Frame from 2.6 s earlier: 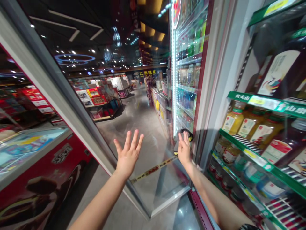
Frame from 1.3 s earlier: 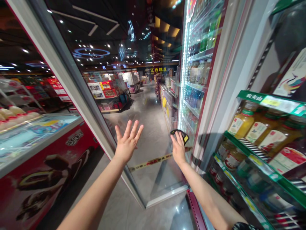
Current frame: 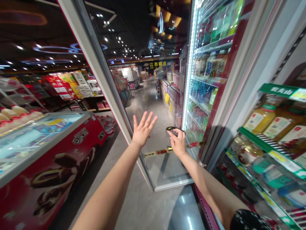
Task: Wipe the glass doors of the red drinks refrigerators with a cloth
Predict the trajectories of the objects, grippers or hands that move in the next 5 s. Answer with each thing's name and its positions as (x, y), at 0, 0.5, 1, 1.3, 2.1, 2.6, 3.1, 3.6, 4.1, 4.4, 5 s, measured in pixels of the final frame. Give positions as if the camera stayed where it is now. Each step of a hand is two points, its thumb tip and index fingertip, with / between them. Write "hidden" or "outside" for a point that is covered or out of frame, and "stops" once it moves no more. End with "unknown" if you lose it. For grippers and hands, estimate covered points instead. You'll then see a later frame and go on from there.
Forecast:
black and yellow cloth: (175, 134) (160, 138) (148, 144) (150, 139) (165, 147) (169, 149) (177, 145) (190, 138) (203, 138) (202, 143) (199, 143)
glass refrigerator door: (160, 99) (160, 101) (160, 106) (159, 107) (160, 106) (157, 106) (155, 102) (158, 97) (157, 96) (158, 97) (163, 100)
left hand: (147, 134)/(157, 117) (128, 137)/(143, 126) (129, 137)/(142, 128) (130, 137)/(142, 128) (128, 136)/(142, 127) (127, 135)/(141, 126) (129, 134)/(142, 125) (134, 133)/(144, 123) (143, 140)/(156, 130) (147, 142)/(156, 129) (152, 140)/(154, 128)
right hand: (174, 138)/(168, 132) (159, 143)/(153, 136) (148, 149)/(140, 142) (148, 147)/(141, 138) (161, 151)/(158, 141) (166, 150)/(168, 141) (173, 148)/(175, 138) (186, 143)/(187, 133) (197, 141)/(201, 132) (200, 144)/(206, 135) (201, 145)/(205, 135)

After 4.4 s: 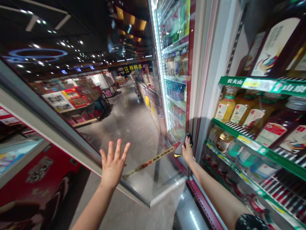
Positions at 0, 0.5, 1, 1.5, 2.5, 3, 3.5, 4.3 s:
black and yellow cloth: (185, 143) (183, 144) (190, 141) (188, 143) (180, 153) (165, 156) (147, 175) (140, 176)
glass refrigerator door: (127, 106) (133, 109) (135, 123) (138, 139) (148, 154) (153, 154) (156, 166) (156, 167)
left hand: (124, 162)/(130, 145) (130, 157)/(127, 145) unknown
right hand: (184, 145)/(187, 134) (185, 146)/(186, 135) (191, 143)/(189, 136) (185, 145)/(185, 139) (171, 151)/(173, 147) (156, 158)/(154, 155) (143, 181)/(135, 181) (133, 182)/(122, 184)

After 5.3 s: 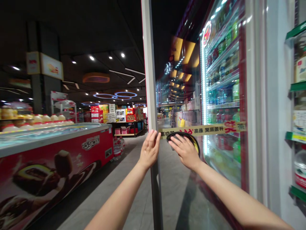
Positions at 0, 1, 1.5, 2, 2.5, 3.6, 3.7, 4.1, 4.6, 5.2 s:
black and yellow cloth: (185, 143) (231, 126) (247, 129) (250, 141) (252, 151) (228, 142) (216, 146) (210, 143) (195, 150) (172, 142)
glass refrigerator door: (198, 96) (187, 92) (191, 92) (195, 90) (194, 94) (193, 95) (194, 95) (195, 94) (196, 100) (199, 100)
left hand: (155, 144)/(161, 133) (181, 146)/(188, 134) (185, 146)/(193, 134) (185, 146)/(193, 133) (185, 147)/(193, 134) (184, 149)/(190, 135) (183, 149)/(190, 135) (182, 149)/(188, 137) (168, 155)/(176, 144) (162, 171)/(159, 156)
right hand: (179, 146)/(168, 140) (221, 127)/(220, 114) (237, 127)/(236, 115) (240, 135)/(243, 126) (241, 145)/(244, 134) (218, 144)/(217, 133) (208, 151)/(202, 140) (200, 146)/(198, 134) (187, 155)/(178, 145) (169, 147)/(159, 141)

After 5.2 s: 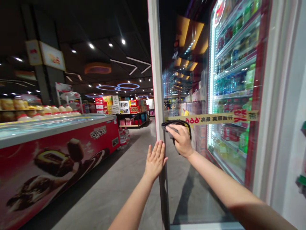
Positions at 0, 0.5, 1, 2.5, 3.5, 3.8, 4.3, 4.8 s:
black and yellow cloth: (178, 130) (171, 108) (169, 90) (181, 152) (194, 160) (196, 147) (221, 153) (221, 159)
glass refrigerator door: (208, 86) (213, 84) (213, 84) (210, 93) (211, 95) (210, 95) (207, 93) (204, 95)
left hand: (167, 157)/(164, 144) (168, 159)/(165, 145) (168, 159)/(166, 146) (165, 174)/(163, 159) (166, 169)/(168, 155) (170, 166)/(171, 154) (184, 167)/(191, 156) (182, 166)/(190, 157)
right hand: (175, 135)/(165, 129) (161, 114)/(152, 111) (160, 99)/(150, 92) (174, 158)/(167, 149) (182, 164)/(177, 153) (184, 155)/(180, 143) (206, 157)/(208, 144) (207, 161)/(206, 148)

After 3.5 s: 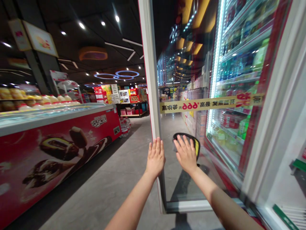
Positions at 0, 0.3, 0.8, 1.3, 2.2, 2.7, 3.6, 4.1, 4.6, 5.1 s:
black and yellow cloth: (188, 145) (191, 133) (215, 138) (215, 144) (228, 143) (230, 137) (247, 137) (250, 147) (250, 143) (247, 155)
glass refrigerator door: (210, 77) (209, 77) (206, 74) (203, 76) (199, 76) stops
left hand: (161, 153)/(162, 141) (165, 151)/(165, 140) (178, 151)/(185, 142) (176, 150)/(184, 142) (175, 151)/(184, 143) (176, 150)/(185, 142) (174, 144)/(181, 136) stops
right hand: (176, 149)/(172, 139) (179, 140)/(175, 129) (200, 142)/(203, 129) (201, 147)/(201, 134) (218, 146)/(218, 132) (223, 142)/(220, 129) (238, 142)/(237, 130) (247, 145)/(248, 134) (249, 143)/(249, 131) (246, 153)/(246, 141)

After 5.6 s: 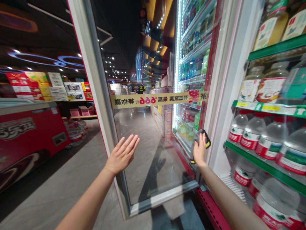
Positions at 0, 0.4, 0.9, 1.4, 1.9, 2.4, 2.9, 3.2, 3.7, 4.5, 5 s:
black and yellow cloth: (201, 143) (196, 149) (188, 143) (176, 142) (163, 146) (148, 150) (142, 157) (134, 154) (133, 156) (144, 166) (150, 166)
glass refrigerator door: (158, 74) (159, 76) (160, 77) (160, 76) (162, 75) (167, 78) (166, 83) (167, 83) (166, 84) (165, 86) (165, 89)
left hand: (133, 152)/(140, 141) (133, 152)/(140, 140) (133, 152)/(141, 141) (132, 152)/(140, 141) (132, 151)/(140, 140) (115, 169)/(115, 154) (116, 170)/(114, 155) (117, 170)/(113, 156) (116, 169)/(107, 157) (119, 179)/(122, 163) (118, 183)/(122, 165)
right hand: (195, 143)/(199, 133) (189, 150)/(192, 139) (181, 149)/(181, 136) (168, 150)/(162, 141) (160, 152)/(150, 144) (143, 155)/(132, 148) (135, 161)/(123, 161) (128, 159)/(114, 159) (127, 163)/(113, 162) (138, 170)/(126, 167) (142, 171)/(133, 164)

